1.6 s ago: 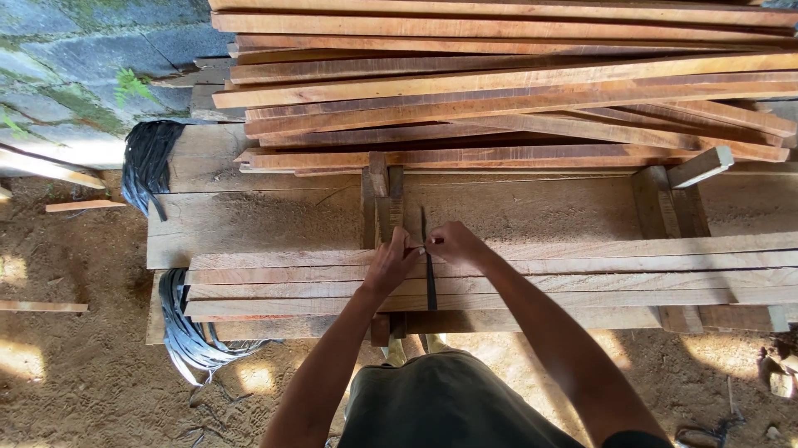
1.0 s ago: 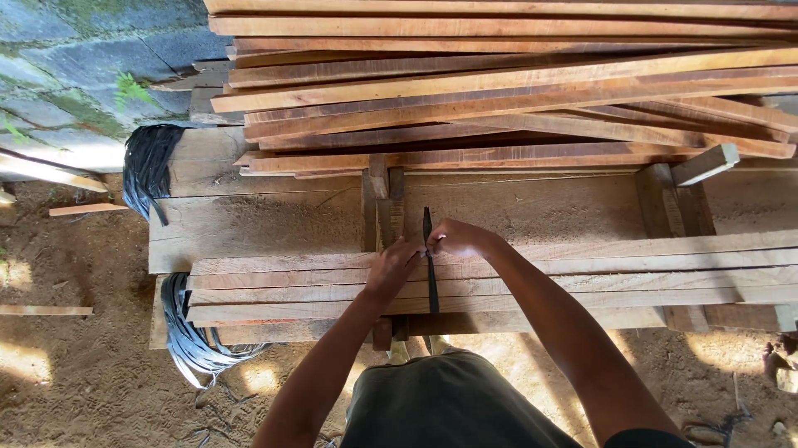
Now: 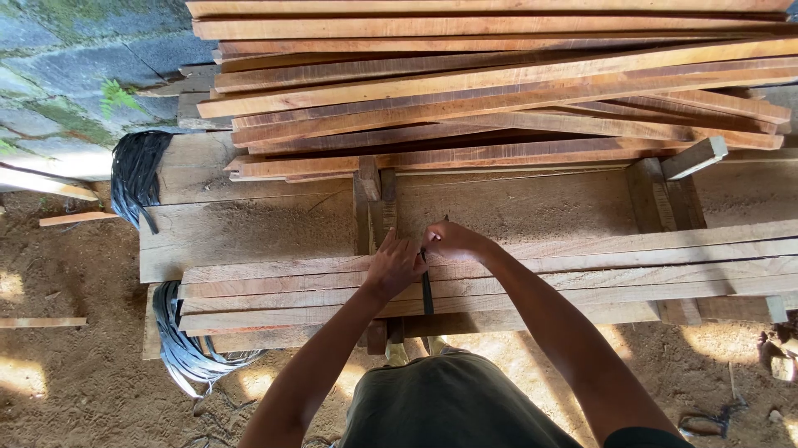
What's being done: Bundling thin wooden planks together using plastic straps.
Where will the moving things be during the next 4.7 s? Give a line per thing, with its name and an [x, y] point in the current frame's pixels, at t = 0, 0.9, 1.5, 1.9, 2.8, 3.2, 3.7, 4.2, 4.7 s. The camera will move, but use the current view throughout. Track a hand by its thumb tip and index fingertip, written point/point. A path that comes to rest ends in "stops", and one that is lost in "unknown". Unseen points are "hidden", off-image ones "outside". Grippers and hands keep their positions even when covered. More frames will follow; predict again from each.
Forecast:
bundle of pale wooden planks: [524, 277] [524, 277] [524, 277] [524, 277] [517, 273] [515, 271] [504, 265] [488, 263] [488, 263]
left hand: [418, 256]/[413, 253] [420, 255]/[411, 254] [422, 250]/[414, 261] [418, 257]/[411, 267] [359, 248]/[352, 252] [331, 246]/[325, 256] [331, 248]/[328, 253] [269, 289]/[263, 260] [265, 299]/[255, 271]
right hand: [426, 252]/[429, 251] [429, 234]/[433, 228] [421, 215]/[419, 224] [420, 221]/[420, 229] [438, 218]/[452, 234] [433, 233]/[458, 253] [443, 226]/[459, 241] [435, 258]/[461, 241] [347, 300]/[370, 284]

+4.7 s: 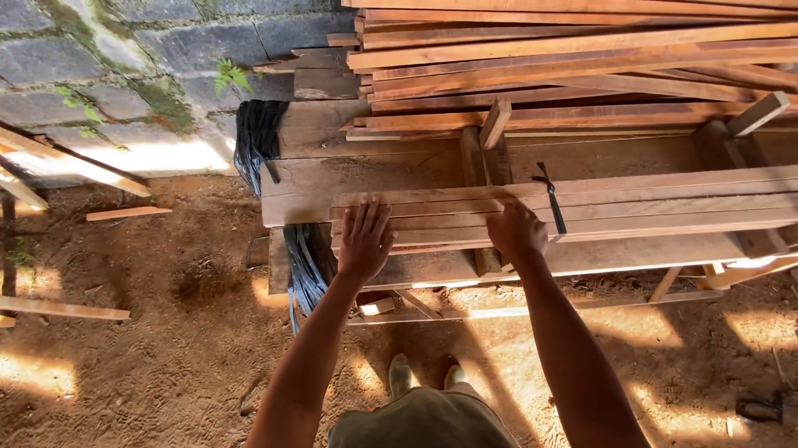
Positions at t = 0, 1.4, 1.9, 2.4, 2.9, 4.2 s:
bundle of pale wooden planks: [586, 209] [581, 204] [621, 214] stops
black plastic strap: hidden [355, 173] [554, 173] [630, 249] [624, 187] [748, 166]
left hand: [395, 234]/[390, 206] [365, 205]/[367, 213] [538, 245]/[534, 236] [629, 248]/[630, 251] [588, 169]/[589, 170] [757, 178]/[752, 178]
right hand: [488, 220]/[499, 214] [492, 211]/[493, 204] [547, 264]/[542, 273] [697, 278]/[687, 287] [727, 235]/[717, 236] [789, 184]/[774, 162]

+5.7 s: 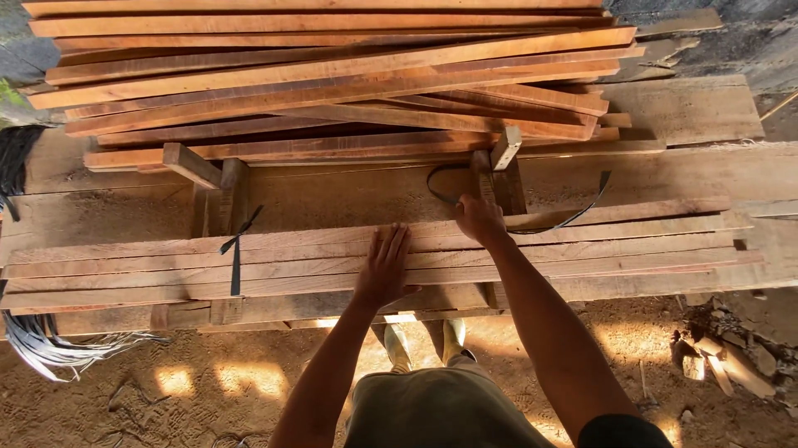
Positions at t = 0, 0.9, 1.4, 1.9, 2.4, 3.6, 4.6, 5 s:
bundle of pale wooden planks: [364, 260] [383, 255] stops
black plastic strap: [511, 230] [493, 219] [486, 223] [532, 227] [511, 246] [475, 242] [463, 217] [460, 217]
left hand: [419, 293]/[410, 233] [429, 301]/[438, 283] [464, 277]/[463, 274] [457, 297]/[465, 285] [450, 308]/[466, 298] [472, 241]/[478, 239] [473, 204]/[462, 202] [466, 207]/[462, 203]
right hand: [459, 206]/[463, 207] [467, 209]/[465, 207] [461, 216]/[461, 224] [467, 211]/[466, 211] [498, 236]/[493, 234] [486, 218]/[487, 214] [479, 192]/[479, 190] [478, 199]/[474, 195]

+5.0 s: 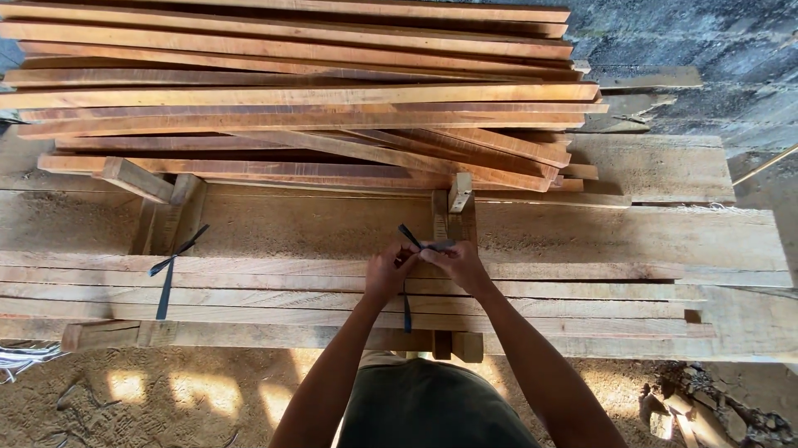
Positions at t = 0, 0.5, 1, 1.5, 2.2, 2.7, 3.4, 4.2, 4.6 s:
black plastic strap: [408, 268] [411, 279] [415, 279] [420, 280] [412, 281] [417, 274] [418, 271] [420, 272] [413, 276]
left hand: [417, 256]/[414, 251] [421, 268]/[417, 261] [414, 254]/[416, 259] [418, 253]/[421, 266] [412, 257]/[412, 251] [412, 267]/[414, 261] [416, 262]/[412, 262] [412, 274]/[408, 280] [410, 242]/[423, 260]
right hand: [425, 253]/[423, 248] [435, 253]/[433, 246] [435, 267]/[432, 261] [429, 267]/[428, 257] [427, 253]/[428, 248] [425, 250]/[429, 256] [425, 259]/[427, 256] [435, 245]/[443, 257] [428, 221]/[416, 226]

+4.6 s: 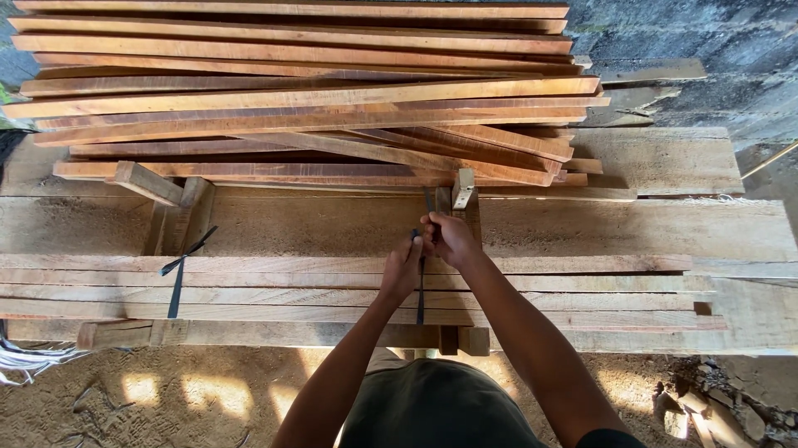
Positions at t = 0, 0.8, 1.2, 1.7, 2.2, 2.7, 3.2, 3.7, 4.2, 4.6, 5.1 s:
black plastic strap: [421, 268] [419, 270] [416, 271] [416, 276] [417, 285] [417, 281] [417, 283] stops
left hand: [418, 233]/[430, 251] [411, 259]/[417, 283] [415, 265]/[420, 283] [410, 252]/[410, 273] [416, 273]/[415, 293] [418, 269]/[422, 287] [407, 262]/[413, 286] [411, 262]/[417, 289] [407, 266]/[413, 288] [417, 284]/[420, 282] [404, 257]/[400, 280]
right hand: [435, 214]/[423, 219] [429, 205]/[431, 219] [404, 219]/[410, 232] [415, 208]/[417, 224] [404, 218]/[407, 234] [401, 219]/[411, 235] [410, 215]/[414, 231] [403, 223]/[413, 237] [413, 217]/[416, 234] [394, 224]/[403, 238] [406, 219]/[409, 235]

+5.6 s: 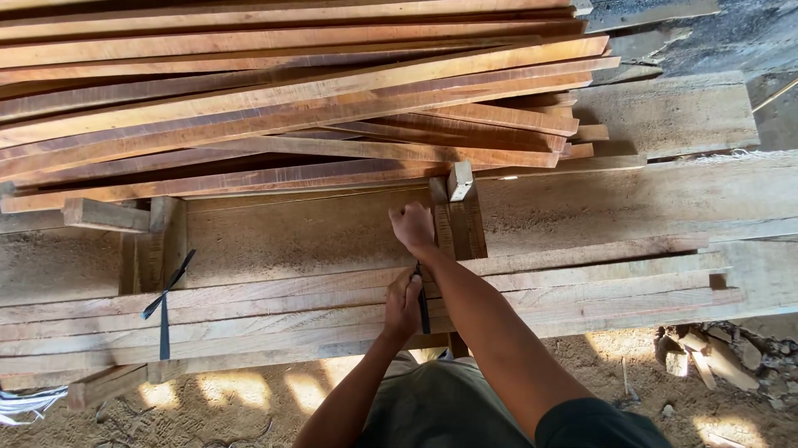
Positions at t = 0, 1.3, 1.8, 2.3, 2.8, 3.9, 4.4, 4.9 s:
left hand: [411, 269]/[425, 291] [405, 241]/[403, 249] [399, 234]/[417, 251] [423, 253]/[415, 277] [421, 254]/[417, 279] [426, 268]/[419, 266] [417, 265]/[418, 261] [424, 263]/[413, 259]
right hand: [396, 209]/[405, 226] [422, 279]/[441, 287] [431, 289]/[418, 270] [429, 289]/[419, 272] [456, 274]/[431, 263] [400, 240]/[392, 223] [415, 275]/[421, 259] [422, 276]/[418, 262]

